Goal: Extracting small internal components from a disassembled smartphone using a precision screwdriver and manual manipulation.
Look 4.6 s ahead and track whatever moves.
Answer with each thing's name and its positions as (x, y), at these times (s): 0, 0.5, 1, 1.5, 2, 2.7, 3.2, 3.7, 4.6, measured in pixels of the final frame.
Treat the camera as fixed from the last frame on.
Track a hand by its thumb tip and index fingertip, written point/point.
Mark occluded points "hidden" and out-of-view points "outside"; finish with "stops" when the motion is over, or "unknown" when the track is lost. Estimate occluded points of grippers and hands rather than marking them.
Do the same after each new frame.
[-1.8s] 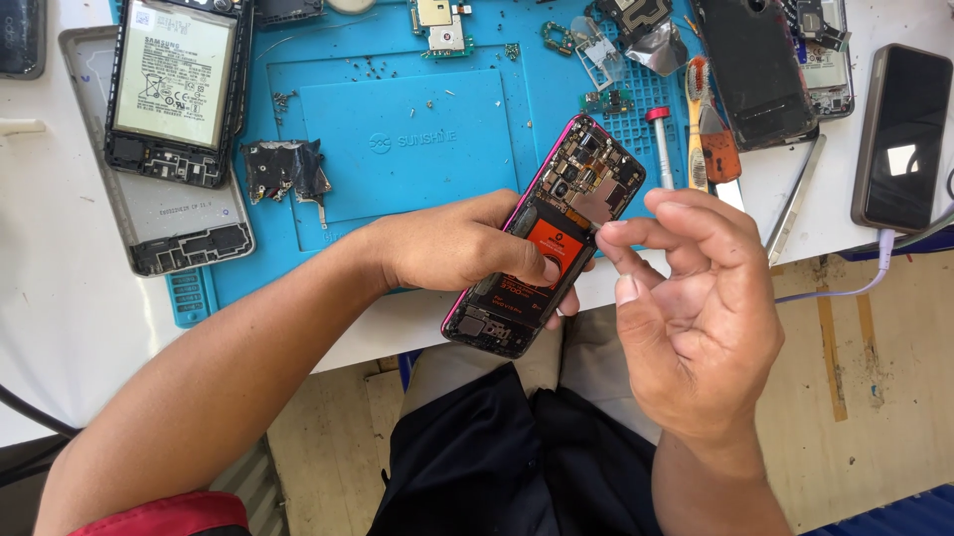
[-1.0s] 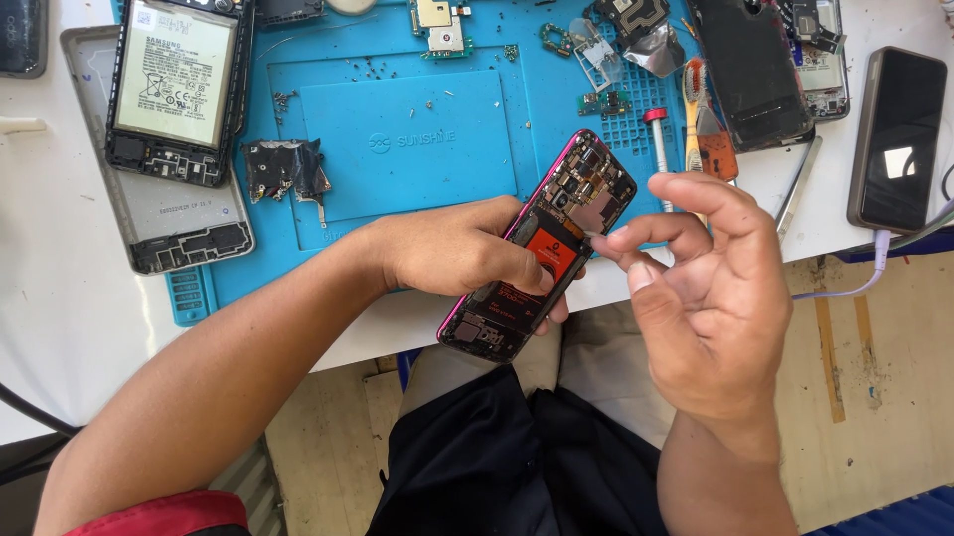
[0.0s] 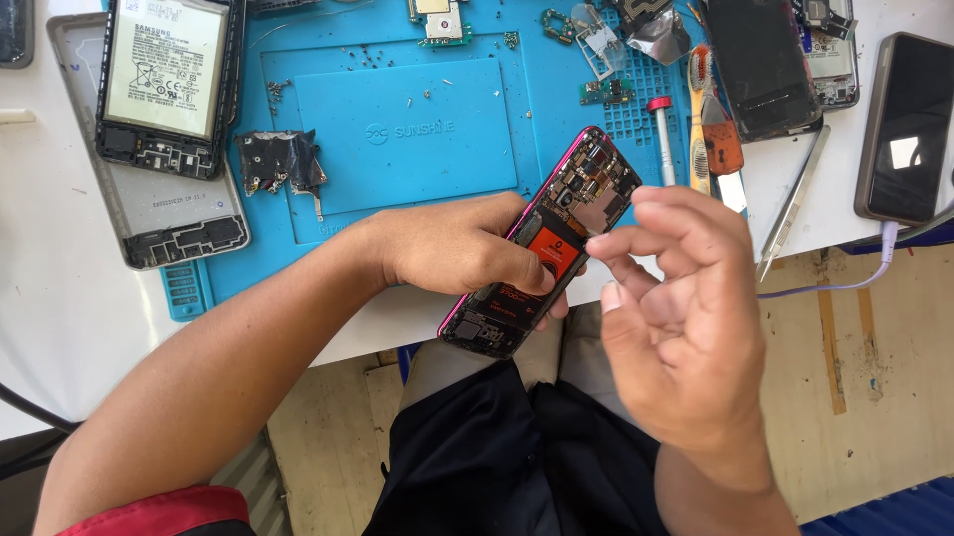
left hand: (545, 284)/(553, 305) (541, 294)/(548, 318) (543, 299)/(552, 326) (546, 293)/(557, 324) (546, 289)/(557, 313) (538, 292)/(553, 323) (536, 297)/(551, 323) (539, 301)/(552, 330) (535, 304)/(549, 333)
right hand: (618, 288)/(645, 221) (643, 263)/(666, 197) (639, 275)/(677, 212) (622, 308)/(647, 256) (602, 308)/(619, 256) (636, 270)/(661, 217) (652, 271)/(670, 209) (645, 267)/(669, 207) (621, 293)/(654, 238)

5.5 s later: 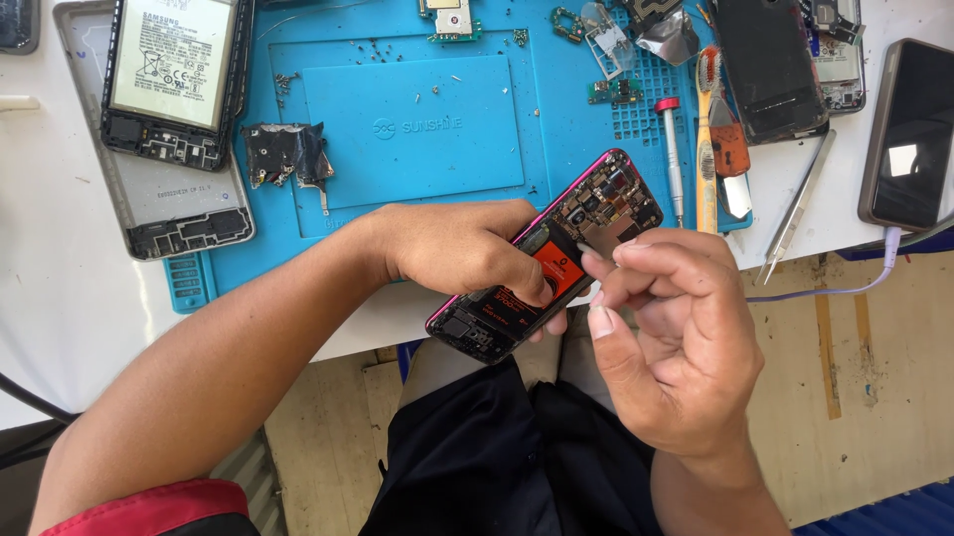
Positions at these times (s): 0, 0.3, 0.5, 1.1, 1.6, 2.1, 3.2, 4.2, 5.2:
open pink smartphone with orange battery: (544, 258) (543, 253) (545, 246) (542, 248) (548, 244) (546, 243) (556, 221) (558, 198) (540, 190)
left hand: (548, 298)/(557, 327) (543, 294)/(558, 326) (545, 286)/(558, 319) (544, 288)/(558, 317) (545, 284)/(564, 307) (544, 280)/(581, 294) (555, 261)/(590, 276) (514, 92)/(530, 63) (509, 129)/(500, 134)
right hand: (607, 305)/(631, 258) (620, 295)/(668, 247) (566, 322)/(640, 237) (571, 325)/(613, 250) (582, 311)/(633, 245) (669, 264)/(713, 227) (630, 275)/(688, 207) (632, 262)/(588, 139) (608, 237)/(566, 153)

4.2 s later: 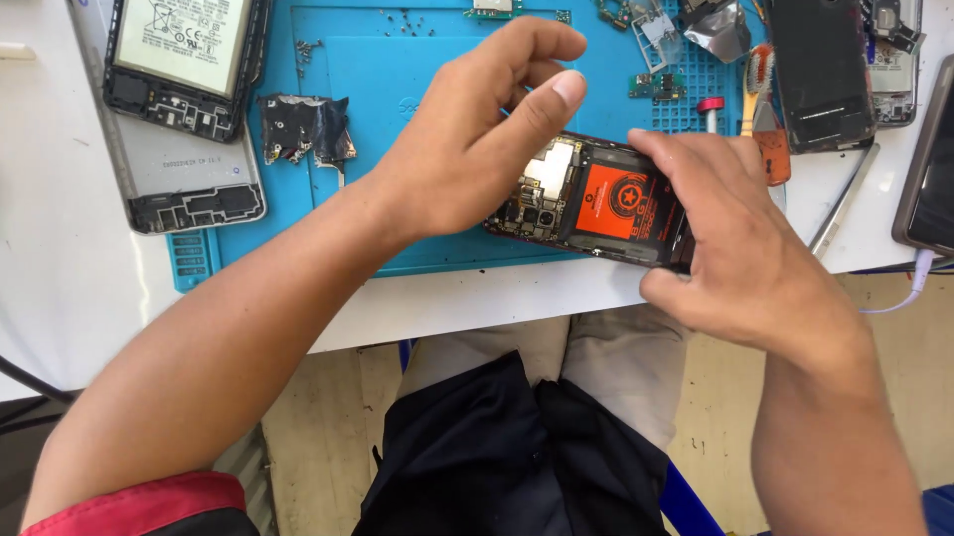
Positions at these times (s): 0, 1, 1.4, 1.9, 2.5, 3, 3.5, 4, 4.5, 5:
open pink smartphone with orange battery: (593, 201) (576, 191) (579, 191) (579, 193) (579, 195) (578, 192) (579, 190) (579, 192) (587, 196) (590, 197)
left hand: (573, 86)/(584, 53) (552, 124)/(542, 128) (540, 121)/(539, 131) (524, 188)/(523, 201) (494, 225)/(504, 254) (516, 228)/(508, 255) (535, 240)/(504, 264) (517, 234)/(525, 251) (524, 261)/(530, 252) (526, 261)/(527, 259)
right hand: (666, 274)/(633, 140) (641, 245)/(605, 153) (644, 248)/(611, 150) (646, 243)/(614, 149) (653, 240)/(616, 153) (649, 243)/(619, 157) (648, 244)/(619, 160) (642, 246)/(619, 159) (632, 237)/(642, 147) (634, 237)/(643, 150)

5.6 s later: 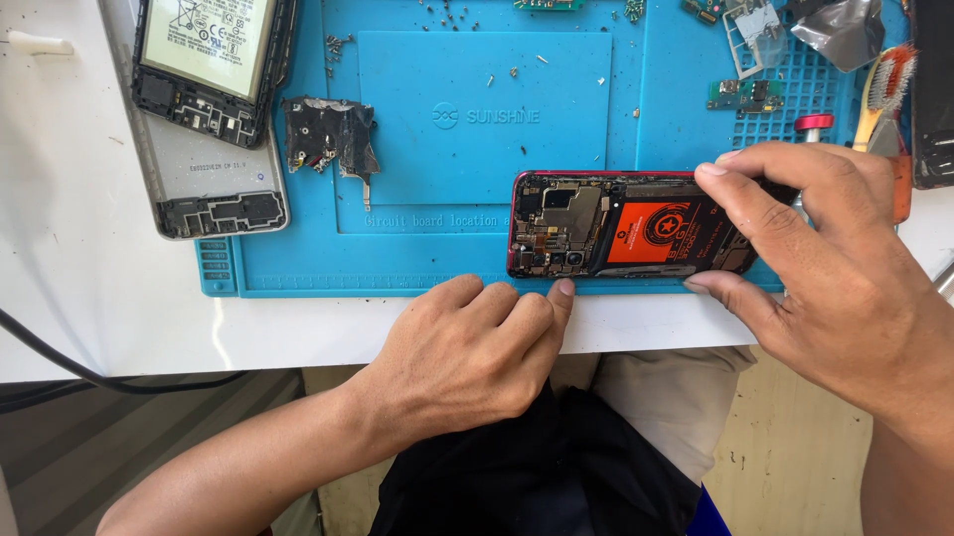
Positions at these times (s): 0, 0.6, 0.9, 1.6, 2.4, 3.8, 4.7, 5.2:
left hand: (554, 299)/(563, 289) (552, 302)/(576, 275) (556, 300)/(570, 282) (549, 313)/(578, 277) (545, 314)/(576, 278) (553, 325)/(572, 298) (547, 327)/(557, 320) (554, 327)/(559, 321)
right hand: (683, 277)/(707, 179) (690, 276)/(710, 179) (692, 279)/(708, 176) (693, 281)/(701, 150) (691, 285)/(696, 154) (691, 282)/(681, 172) (670, 289)/(660, 127) (672, 278)/(672, 151)

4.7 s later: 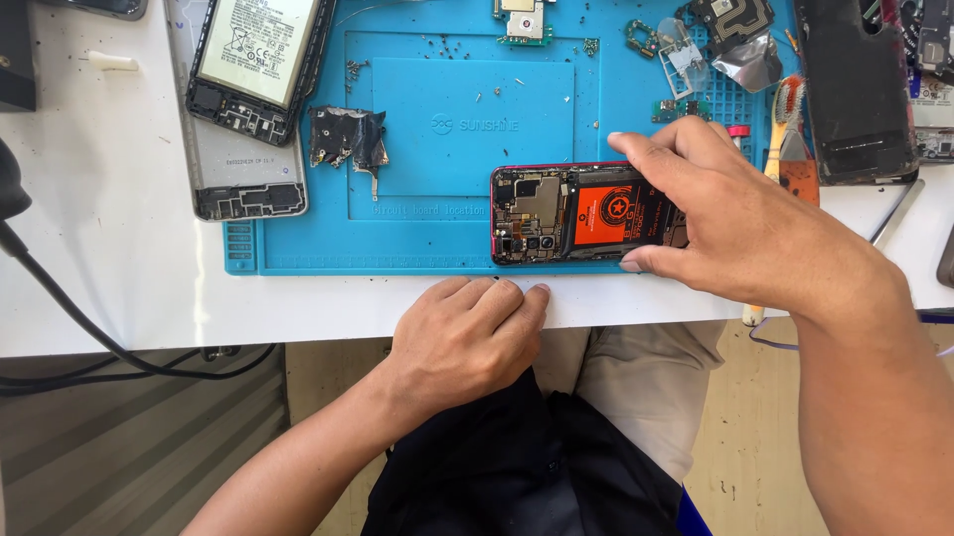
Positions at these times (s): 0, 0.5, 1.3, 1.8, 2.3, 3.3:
right hand: (632, 272)/(615, 137) (633, 261)/(626, 155) (632, 349)/(629, 330) (561, 414)/(545, 414) (572, 402)/(558, 401) (589, 398)/(576, 397)

